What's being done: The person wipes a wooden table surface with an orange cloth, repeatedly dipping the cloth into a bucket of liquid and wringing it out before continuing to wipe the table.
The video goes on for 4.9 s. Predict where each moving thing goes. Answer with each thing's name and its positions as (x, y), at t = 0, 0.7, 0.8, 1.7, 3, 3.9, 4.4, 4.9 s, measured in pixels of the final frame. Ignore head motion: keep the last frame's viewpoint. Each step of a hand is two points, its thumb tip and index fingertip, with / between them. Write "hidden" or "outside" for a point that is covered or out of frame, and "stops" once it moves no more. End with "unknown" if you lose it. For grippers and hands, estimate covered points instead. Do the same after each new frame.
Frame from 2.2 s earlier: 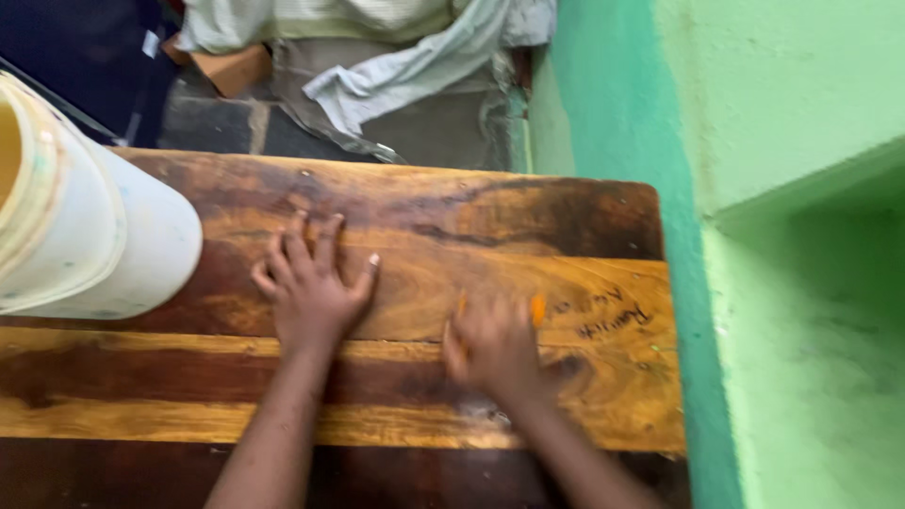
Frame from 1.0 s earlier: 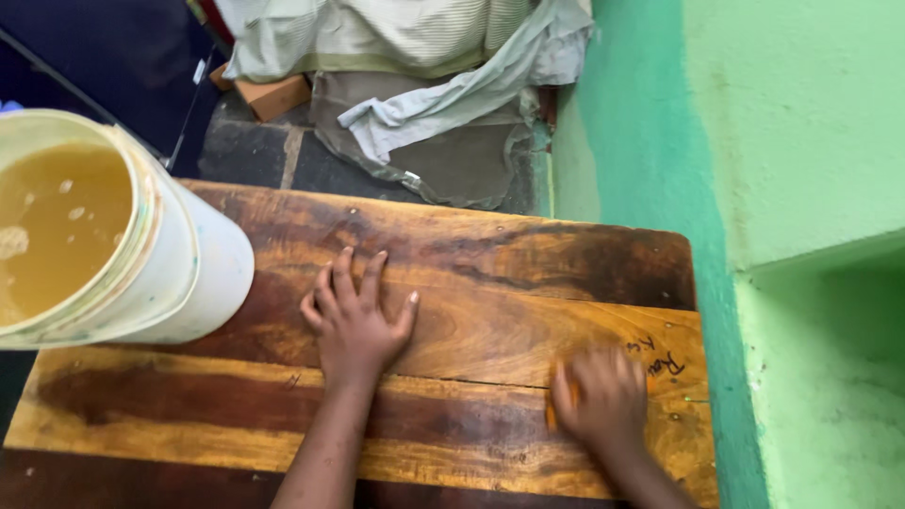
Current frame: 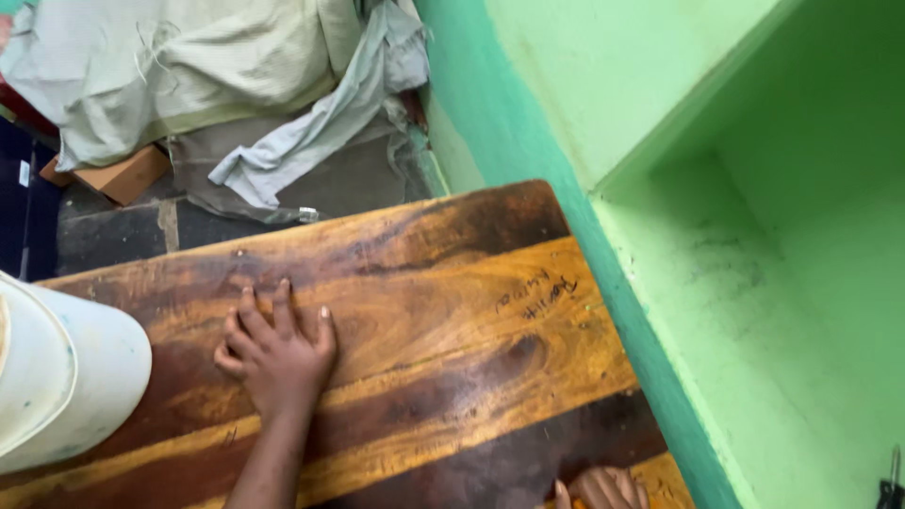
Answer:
orange cloth: (594, 500) (405, 231) (430, 271) (432, 235) (526, 197) (537, 206) (412, 327) (421, 337)
left hand: (320, 317)/(281, 284) (326, 317)/(284, 284) (328, 322)/(287, 289) (327, 321)/(284, 289) (333, 324)/(292, 293) (333, 319)/(290, 286) (322, 316)/(289, 287) (328, 453)/(312, 391)
right hand: (555, 472)/(573, 482) (363, 221)/(376, 217) (390, 271)/(393, 243) (391, 229)/(393, 200) (511, 179)/(514, 171) (514, 188)/(518, 180) (382, 331)/(388, 318) (384, 322)/(401, 309)

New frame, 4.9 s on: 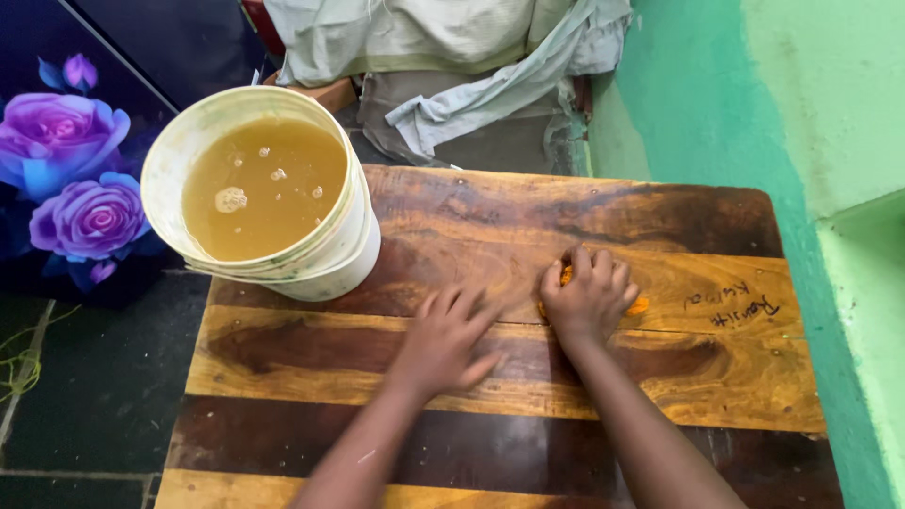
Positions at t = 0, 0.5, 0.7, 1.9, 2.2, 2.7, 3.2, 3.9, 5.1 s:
orange cloth: (591, 290) (592, 289) (585, 277) (427, 268) (441, 280) (416, 285) (446, 196) (449, 188) (611, 276)
left hand: (503, 359)/(499, 305) (311, 338)/(262, 309) (311, 337)/(262, 306) (313, 330)/(262, 304) (315, 328)/(265, 302) (313, 330)/(262, 304) (310, 329)/(259, 300) stops
right hand: (560, 267)/(576, 260) (555, 260)/(575, 264) (569, 252)/(582, 265) (413, 293)/(414, 271) (423, 291)/(427, 272) (403, 309)/(397, 288) (392, 206)/(392, 189) (412, 189)/(415, 169) (584, 264)/(606, 259)

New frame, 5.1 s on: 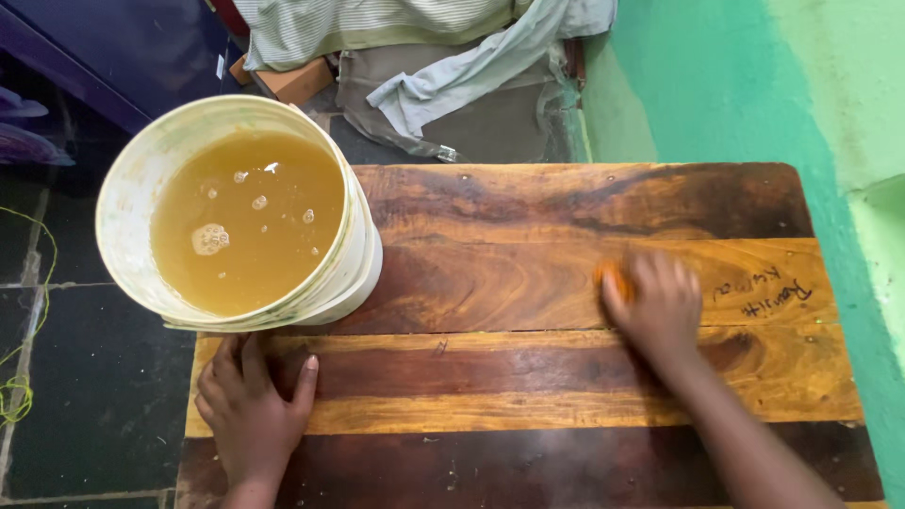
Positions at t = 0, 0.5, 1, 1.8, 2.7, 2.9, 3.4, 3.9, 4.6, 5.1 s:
orange cloth: (633, 283) (497, 432) (518, 258) (464, 316) (420, 412) (420, 412) (422, 413) (284, 360) (267, 425) outside
left hand: (309, 357)/(249, 333) (307, 362)/(249, 330) (312, 364)/(249, 331) (313, 367)/(252, 337) (321, 363)/(262, 337) (324, 373)/(273, 343) (453, 480)/(455, 454) (308, 394)/(293, 359) (300, 447)/(286, 429) outside
right hand: (606, 272)/(628, 265) (481, 458)/(486, 437) (483, 260)/(501, 249) (434, 340)/(444, 326) (458, 477)/(488, 418) (553, 430)/(585, 391) (548, 418)/(582, 382) (543, 416)/(579, 380) (527, 416)/(571, 376) (511, 412)/(562, 372)

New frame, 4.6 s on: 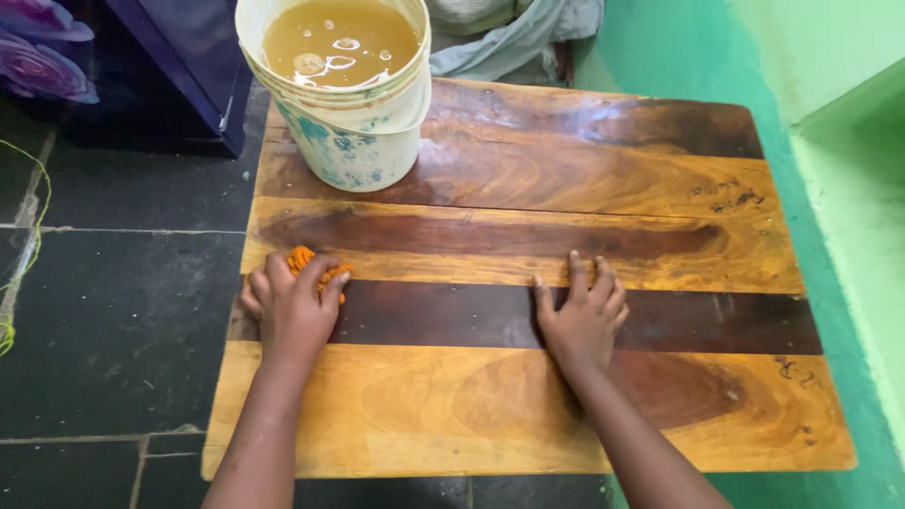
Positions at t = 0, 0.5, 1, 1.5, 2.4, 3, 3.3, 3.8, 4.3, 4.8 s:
orange cloth: (311, 274) (287, 372) (286, 361) (270, 351) (377, 346) (615, 379) (615, 379) (817, 374) (763, 470) (638, 426)
left hand: (345, 283)/(332, 271) (322, 365)/(306, 362) (314, 352)/(296, 351) (300, 359)/(265, 360) (413, 358)/(389, 331) (495, 313)/(474, 272) (499, 317)/(483, 274) stops
right hand: (538, 283)/(576, 254) (525, 280)/(569, 253) (680, 374)/(689, 346) (679, 382)/(691, 355) (685, 379)/(697, 353) (684, 385)/(719, 348) (639, 390)/(689, 333) (780, 359)/(805, 364) (727, 453)/(746, 451) (618, 440)/(629, 443)

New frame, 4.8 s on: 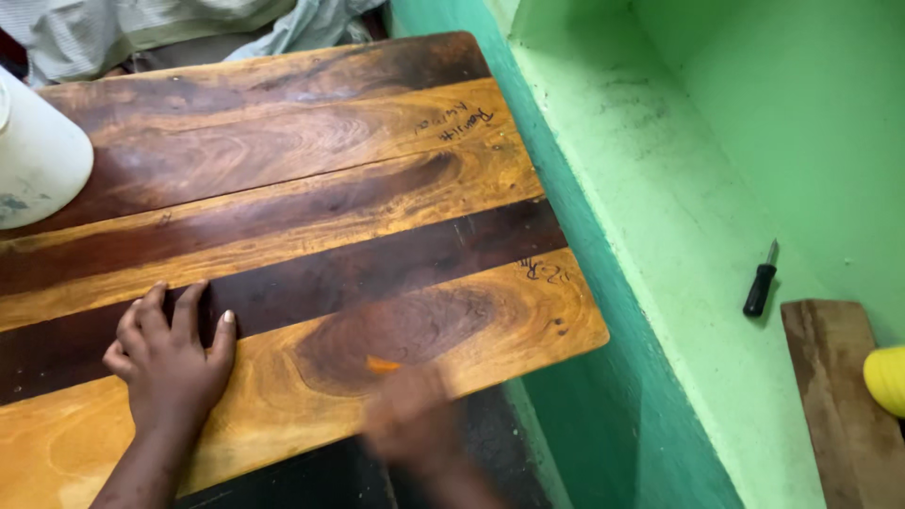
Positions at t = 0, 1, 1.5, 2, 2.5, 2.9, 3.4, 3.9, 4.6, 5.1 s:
orange cloth: (399, 379) (556, 197) (459, 244) (475, 139) (478, 60) (456, 80) (346, 239) (271, 84) (294, 220) (287, 220)
white plastic bucket: (34, 153) (34, 153) (34, 153) (34, 153) (34, 153) (34, 153) (34, 153) (34, 153) (34, 153) outside
left hand: (226, 318)/(194, 281) (226, 316)/(192, 278) (231, 321)/(200, 283) (194, 241)/(152, 211) (200, 253)/(153, 222) (198, 245)/(149, 215) (171, 239)/(115, 217) (188, 242)/(134, 212) (192, 255)/(142, 224) outside
right hand: (378, 401)/(394, 399) (543, 190)/(555, 188) (424, 258)/(439, 251) (458, 142)/(469, 136) (466, 68)/(473, 64) (438, 86)/(450, 80) (309, 255)/(322, 241) (235, 100)/(243, 92) (274, 242)/(281, 228) (266, 237)/(272, 226)

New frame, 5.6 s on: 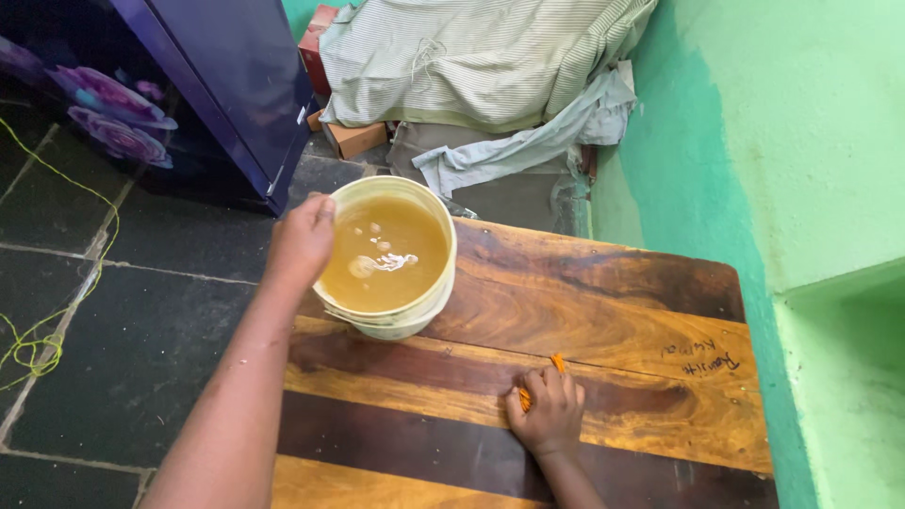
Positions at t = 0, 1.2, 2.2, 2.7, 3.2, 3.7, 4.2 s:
orange cloth: (540, 386) (535, 439) (522, 395) (522, 396) (560, 382) (557, 394) (537, 391)
white plastic bucket: (383, 257) (540, 405) (539, 409) (540, 421) stops
left hand: (330, 199)/(333, 197) (491, 347)/(487, 345) (488, 341)/(484, 336) (495, 361)/(490, 329) (537, 358)/(534, 336) (558, 345)/(553, 334) (527, 337)/(525, 345)
right hand: (512, 389)/(522, 380) (505, 402)/(535, 387) (530, 427)/(524, 371) (534, 423)/(525, 371) (541, 405)/(575, 363) (534, 410)/(569, 368) (523, 428)/(550, 355)

